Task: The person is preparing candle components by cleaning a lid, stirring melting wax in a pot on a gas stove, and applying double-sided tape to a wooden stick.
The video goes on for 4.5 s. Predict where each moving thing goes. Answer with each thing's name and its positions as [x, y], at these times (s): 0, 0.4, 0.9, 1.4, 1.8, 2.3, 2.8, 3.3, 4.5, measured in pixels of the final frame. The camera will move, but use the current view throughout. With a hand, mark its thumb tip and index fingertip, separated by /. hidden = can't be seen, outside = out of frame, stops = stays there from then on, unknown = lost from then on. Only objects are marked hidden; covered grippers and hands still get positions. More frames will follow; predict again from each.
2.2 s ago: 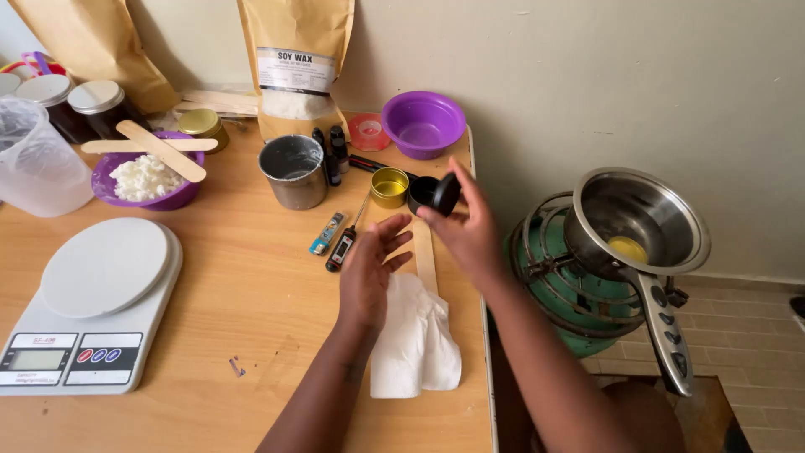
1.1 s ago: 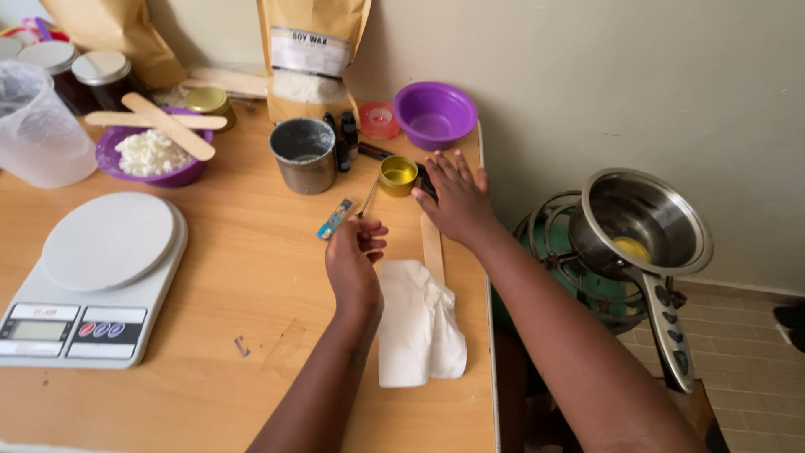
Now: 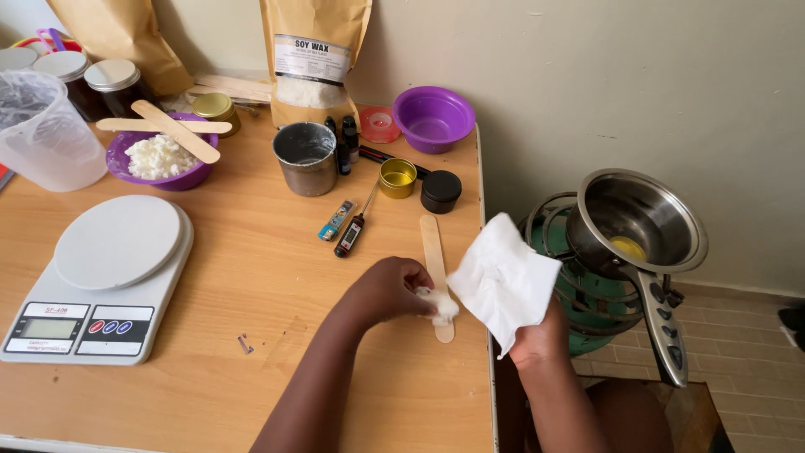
white paper towel sheet: [504, 279] [377, 352] [392, 363] stops
crumpled white tissue wad: [438, 305] [319, 201] [321, 185] [413, 244] stops
wooden craft stick: [435, 273] [435, 273] [462, 295] [695, 293] [738, 221] [696, 234] [698, 240] [719, 230] [711, 240]
gold tin lid: [626, 249] [626, 249] [626, 249] [626, 249] [626, 249] [612, 248] [601, 236] [605, 223] [610, 214]
left hand: [434, 314]/[430, 297] [323, 209]/[312, 214] [322, 205]/[312, 214] [393, 229]/[391, 220] [383, 221]/[382, 221] [416, 235]/[405, 250] [417, 236]/[407, 253] [417, 235]/[407, 253] [423, 239]/[410, 255]
right hand: [479, 282]/[466, 271] [413, 305]/[412, 286] [476, 338]/[497, 352] [753, 346]/[757, 339] [787, 206]/[784, 212] [743, 213]/[736, 211] [765, 231]/[767, 229] [777, 226]/[768, 231] [766, 234]/[755, 243]

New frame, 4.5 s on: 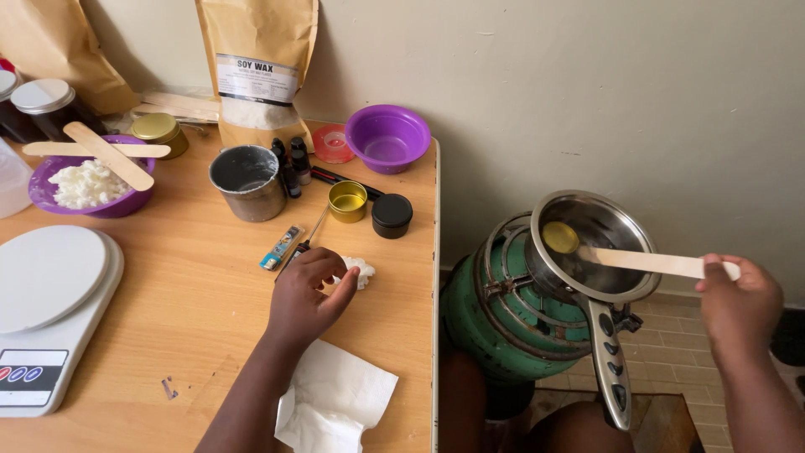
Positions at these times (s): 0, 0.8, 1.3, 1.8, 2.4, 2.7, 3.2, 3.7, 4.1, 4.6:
wooden craft stick: [658, 263] [643, 271] [656, 268] [636, 272] [624, 272] [624, 275] [625, 277] [614, 275] [626, 283] [625, 274]
gold tin lid: [560, 237] [553, 240] [555, 238] [553, 241] [555, 252] [553, 253] [553, 251] [558, 255] [562, 258] [565, 245]
right hand: [712, 257]/[703, 265] [702, 273]/[706, 274] [702, 279]/[699, 270] [689, 280]/[690, 278] [660, 272]/[653, 273] [662, 280]/[660, 275] [661, 281]/[660, 277] [664, 285]/[659, 281] [665, 288]/[658, 281] [679, 285]/[671, 281]

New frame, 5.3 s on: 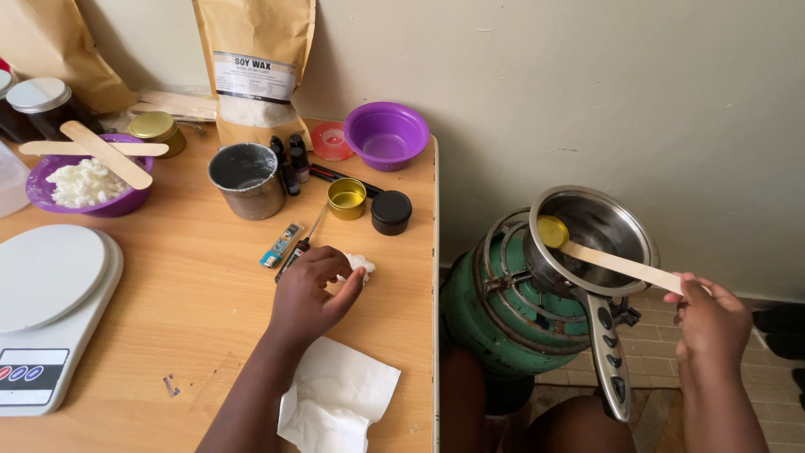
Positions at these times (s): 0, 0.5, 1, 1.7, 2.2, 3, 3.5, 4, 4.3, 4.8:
wooden craft stick: [631, 268] [618, 268] [616, 258] [615, 260] [629, 266] [690, 279] [707, 271] [724, 264] [717, 249] [678, 267]
gold tin lid: [551, 232] [552, 236] [549, 238] [548, 236] [565, 234] [618, 252] [629, 239] [640, 233] [574, 254] [574, 254]
right hand: [683, 278]/[684, 275] [658, 275]/[650, 272] [654, 263]/[647, 258] [649, 261]/[647, 258] [667, 281]/[665, 278] [743, 289]/[737, 287] [761, 283]/[752, 280] [785, 278]/[771, 274] [798, 273]/[785, 271] [736, 268]/[728, 266]

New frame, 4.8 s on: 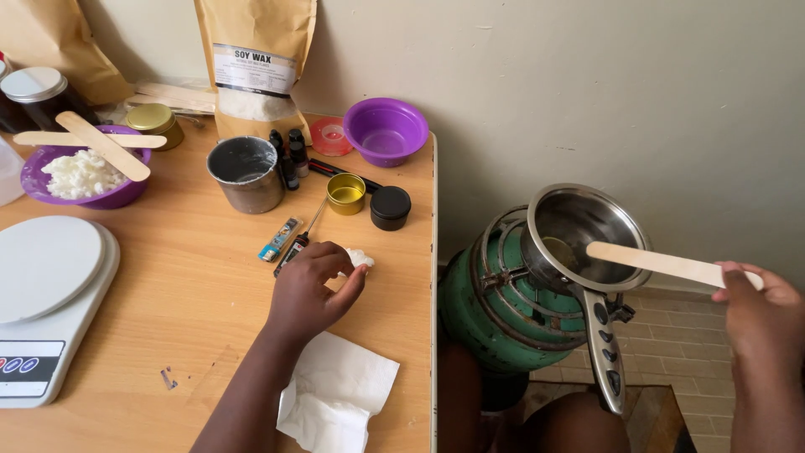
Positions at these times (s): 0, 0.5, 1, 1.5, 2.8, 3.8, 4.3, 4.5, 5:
wooden craft stick: [673, 266] [635, 265] [640, 258] [634, 266] [630, 257] [605, 247] stops
gold tin lid: [557, 250] [548, 244] [551, 245] [548, 246] [546, 231] [535, 226] [541, 220] stops
right hand: [730, 267]/[722, 265] [680, 263]/[670, 263] [695, 262]/[688, 260] [685, 266]/[671, 265] [682, 258]/[673, 256] [659, 260]/[654, 258] [660, 278]/[655, 274] [658, 279]/[650, 276] [651, 285]/[651, 286]

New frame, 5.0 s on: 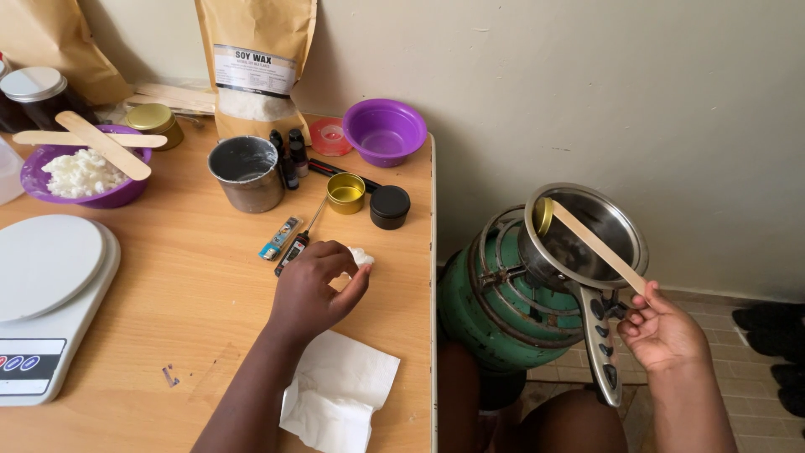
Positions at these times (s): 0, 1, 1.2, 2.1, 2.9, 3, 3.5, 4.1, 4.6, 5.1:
white paper towel sheet: [338, 389] [338, 396] [342, 393] [359, 333] [354, 354] [353, 357] [371, 289] [370, 281] [367, 284] [265, 243]
wooden craft stick: [602, 249] [640, 244] [637, 245] [652, 251] [657, 251] [657, 251] [655, 249] [499, 279] [412, 281] [366, 340]
gold tin lid: [543, 215] [604, 191] [593, 193] [604, 199] [608, 198] [608, 197] [597, 189] [453, 242] [352, 260] [239, 231]
left hand: [367, 266]/[356, 281] [354, 393]/[363, 348] [356, 375]/[360, 341] [374, 301]/[377, 296] [358, 288]/[328, 282] [343, 343]/[325, 317] [351, 269]/[371, 252] [321, 259]/[355, 244] [310, 236]/[355, 231] [194, 222]/[230, 202]
right hand: [646, 283]/[646, 284] [658, 292]/[648, 281] [660, 294]/[650, 281] [672, 300]/[663, 289] [673, 301]/[663, 288] [674, 301]/[665, 289] [679, 300]/[668, 289] [561, 324]/[564, 332] [502, 300]/[491, 293] [447, 347]/[434, 342]

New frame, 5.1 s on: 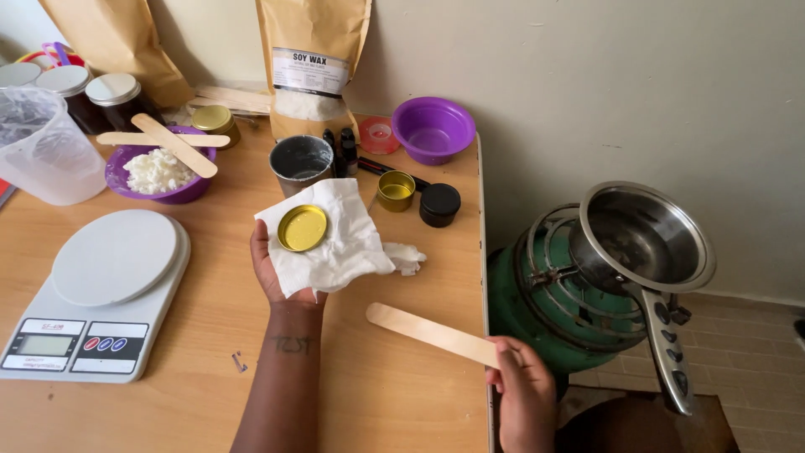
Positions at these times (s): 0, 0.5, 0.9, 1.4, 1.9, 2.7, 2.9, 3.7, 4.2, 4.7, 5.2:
white paper towel sheet: [327, 239] [392, 267] [397, 277] [429, 291] [424, 327] [431, 334] [430, 335] [421, 316] [431, 315] [419, 320] [422, 326]
crumpled white tissue wad: [405, 258] [438, 260] [467, 261] [509, 263] [442, 281] [448, 295] [443, 278] [436, 307] [460, 267] [429, 299] [421, 311]
wooden craft stick: [441, 336] [359, 314] stops
gold tin lid: [302, 228] [372, 247] [383, 257] [413, 272] [427, 296] [430, 296] [432, 300] [430, 284] [421, 282] [428, 278] [421, 285]
left hand: [263, 218]/[294, 200] [335, 224]/[373, 211] [352, 225]/[392, 211] [389, 241]/[432, 233] [426, 266]/[465, 251] [433, 269]/[462, 263] [432, 272]/[457, 279] [420, 271]/[443, 270] [405, 253]/[436, 250] [426, 251]/[447, 265] [426, 257]/[442, 273]
right hand: [502, 346]/[488, 342] [441, 287]/[439, 273] [431, 266]/[445, 247] [507, 274]/[527, 251] [436, 283]/[444, 272] [469, 316]/[463, 328] [442, 291]/[431, 291] [421, 314]/[420, 329] [463, 284]/[471, 258] [434, 315]/[421, 294] [440, 323]/[415, 313]

